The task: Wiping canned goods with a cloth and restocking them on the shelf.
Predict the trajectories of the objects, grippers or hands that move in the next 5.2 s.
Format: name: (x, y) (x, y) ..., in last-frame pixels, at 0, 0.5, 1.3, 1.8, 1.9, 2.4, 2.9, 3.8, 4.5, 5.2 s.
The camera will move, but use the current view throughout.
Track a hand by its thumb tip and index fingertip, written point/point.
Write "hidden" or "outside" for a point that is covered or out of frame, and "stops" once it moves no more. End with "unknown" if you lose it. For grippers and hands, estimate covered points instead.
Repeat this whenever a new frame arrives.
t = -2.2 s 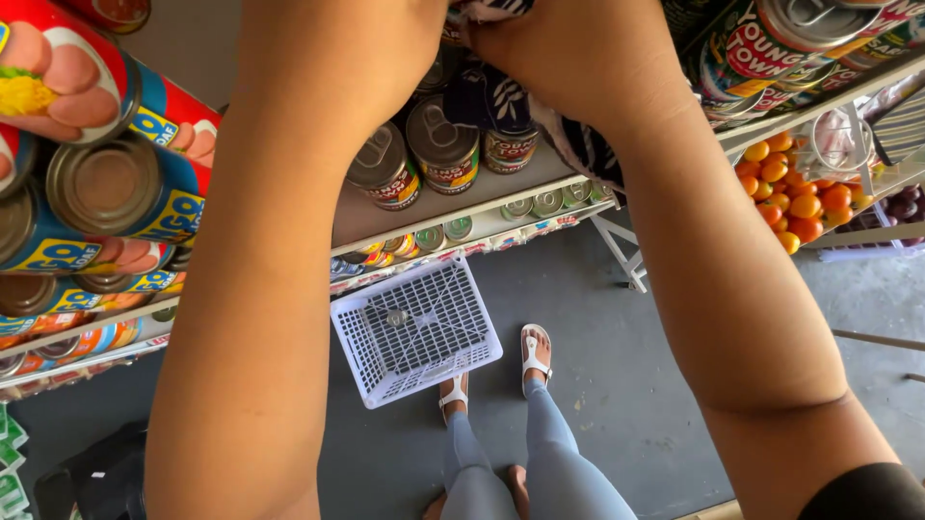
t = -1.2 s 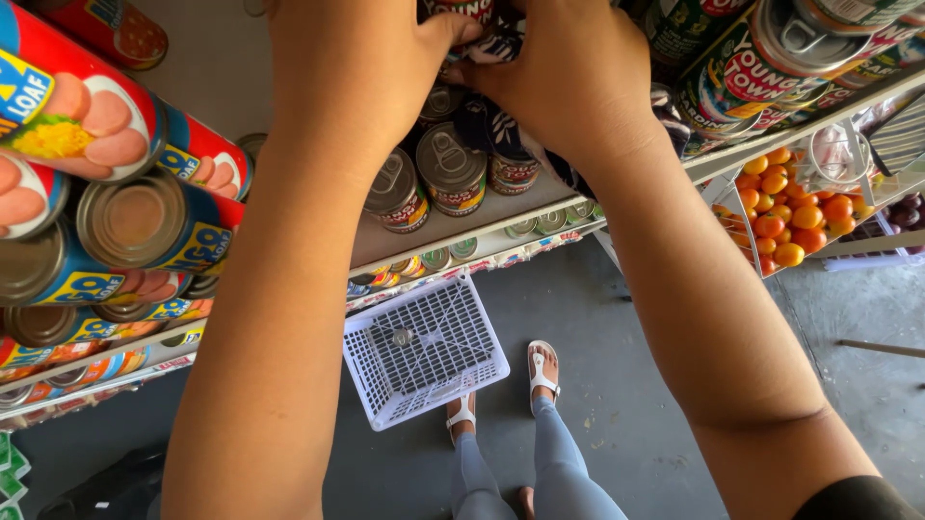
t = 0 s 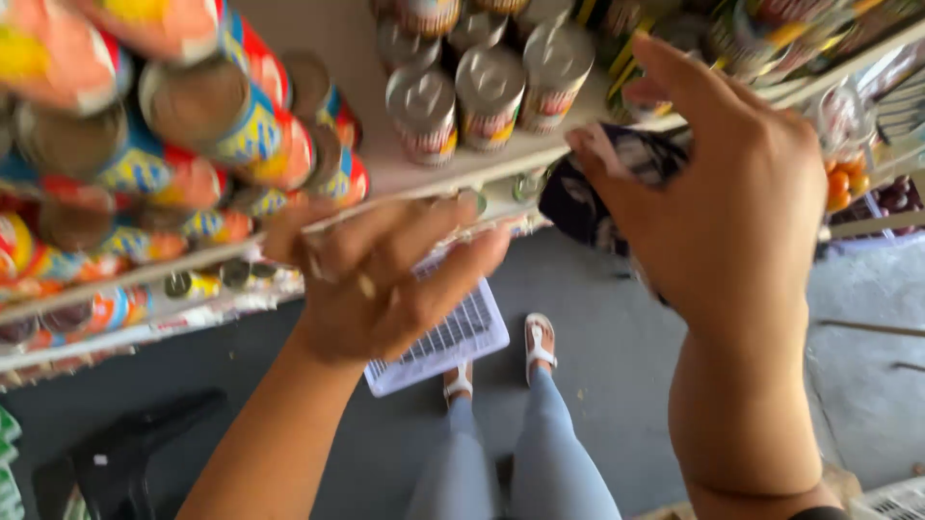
dark patterned cloth: (600, 188) (527, 452) (578, 407) (597, 390) (585, 401) (549, 346) (478, 319) (527, 298) (466, 305) (387, 402)
red Young's Town sardine can: (406, 293) (406, 293) (417, 302) (434, 325) (425, 346) (406, 367) (476, 339) (506, 341) (473, 365) (452, 365)
left hand: (478, 233)/(486, 223) (420, 391)/(425, 374) (431, 315)/(409, 294) (441, 340)/(428, 318) (430, 356)/(418, 329) (377, 373)/(392, 326) (460, 329)/(477, 294) (533, 324)/(506, 300) (427, 337)/(466, 322) (438, 348)/(426, 314)
right hand: (581, 144)/(644, 56) (501, 428)/(511, 392) (591, 389)/(602, 384) (591, 387)/(601, 387) (585, 412)/(590, 402) (565, 348)/(558, 348) (484, 376)/(453, 303) (535, 298)/(525, 273) (481, 300)/(470, 282) (440, 411)/(400, 359)

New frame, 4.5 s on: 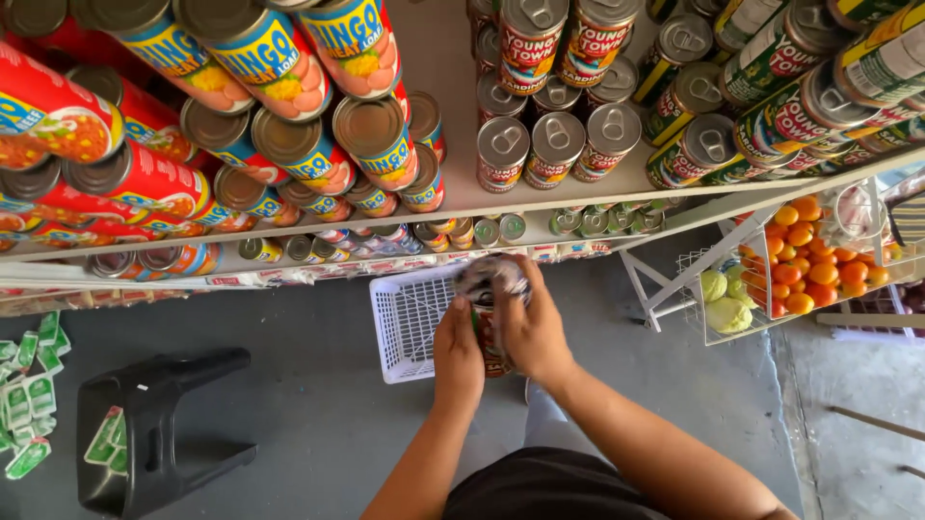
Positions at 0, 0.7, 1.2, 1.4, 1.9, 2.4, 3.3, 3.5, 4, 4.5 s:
dark patterned cloth: (494, 279) (433, 327) (444, 298) (481, 295) (455, 304) (484, 305) (493, 313) (499, 309) (465, 359) (576, 322)
red Young's Town sardine can: (488, 329) (474, 326) (463, 324) (459, 323) (434, 309) (463, 329) (462, 325) (475, 330) (454, 291) (475, 312)
left hand: (458, 302)/(488, 299) (466, 310)/(460, 285) (434, 300)/(449, 281) (421, 292)/(443, 274) (441, 302)/(438, 284) (445, 309)/(444, 282) (428, 306)/(444, 277) (442, 320)/(457, 295) (432, 295)/(454, 272) (530, 355)/(463, 245)
right hand: (506, 276)/(500, 263) (467, 342)/(448, 299) (466, 337)/(447, 284) (482, 318)/(484, 275) (465, 345)/(461, 288) (485, 341)/(487, 285) (482, 342)/(493, 294) (497, 342)/(512, 306) (469, 384)/(466, 330) (601, 316)/(569, 280)

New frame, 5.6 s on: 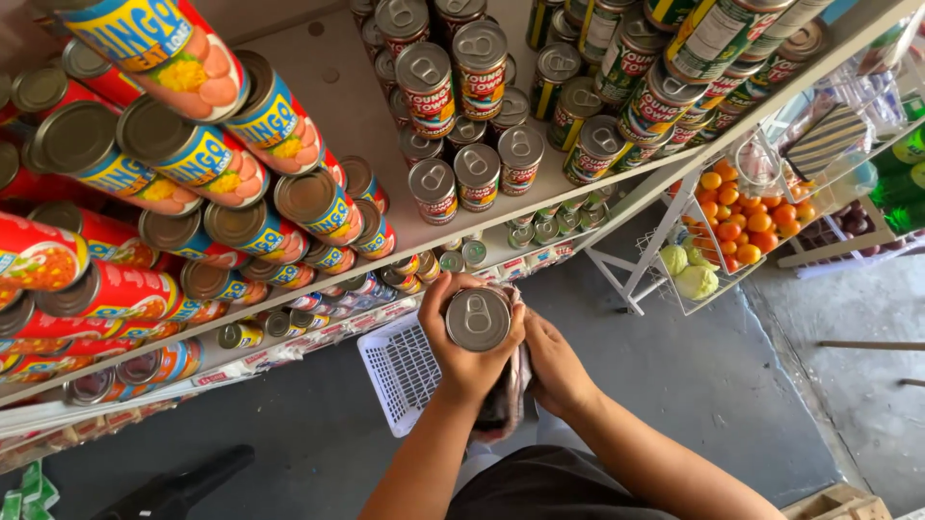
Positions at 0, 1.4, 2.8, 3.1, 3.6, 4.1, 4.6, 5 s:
dark patterned cloth: (506, 393) (508, 196) (510, 174) (509, 165) (501, 161) stops
red Young's Town sardine can: (478, 321) (461, 115) (467, 115) (457, 109) stops
left hand: (524, 312)/(440, 277) (457, 141)/(420, 109) (445, 172)/(442, 124) (445, 177)/(437, 127) (461, 177)/(445, 125) (473, 187)/(444, 127) stops
right hand: (527, 310)/(497, 310) (474, 150)/(488, 94) (480, 145)/(491, 90) (481, 135)/(487, 78) (477, 133)/(487, 83) (474, 136)/(487, 91) stops

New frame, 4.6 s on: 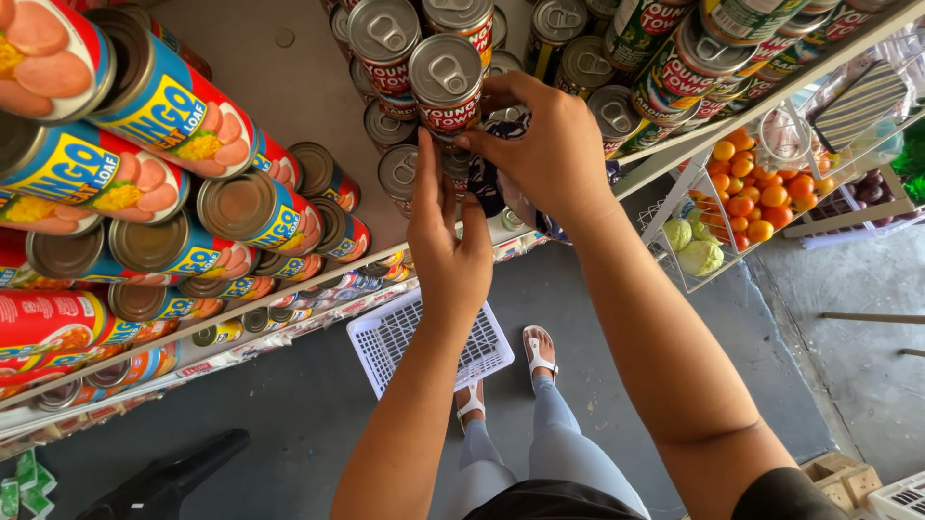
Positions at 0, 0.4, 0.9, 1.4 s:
dark patterned cloth: (499, 173) (497, 173) (501, 191) (575, 421)
red Young's Town sardine can: (447, 85) (448, 84) (453, 78) (471, 69)
left hand: (468, 199)/(421, 128) (468, 198)/(423, 129) (467, 204)/(427, 132) (442, 463)/(459, 434)
right hand: (461, 141)/(484, 86) (464, 141)/(486, 86) (469, 148)/(489, 87) (559, 386)/(562, 362)

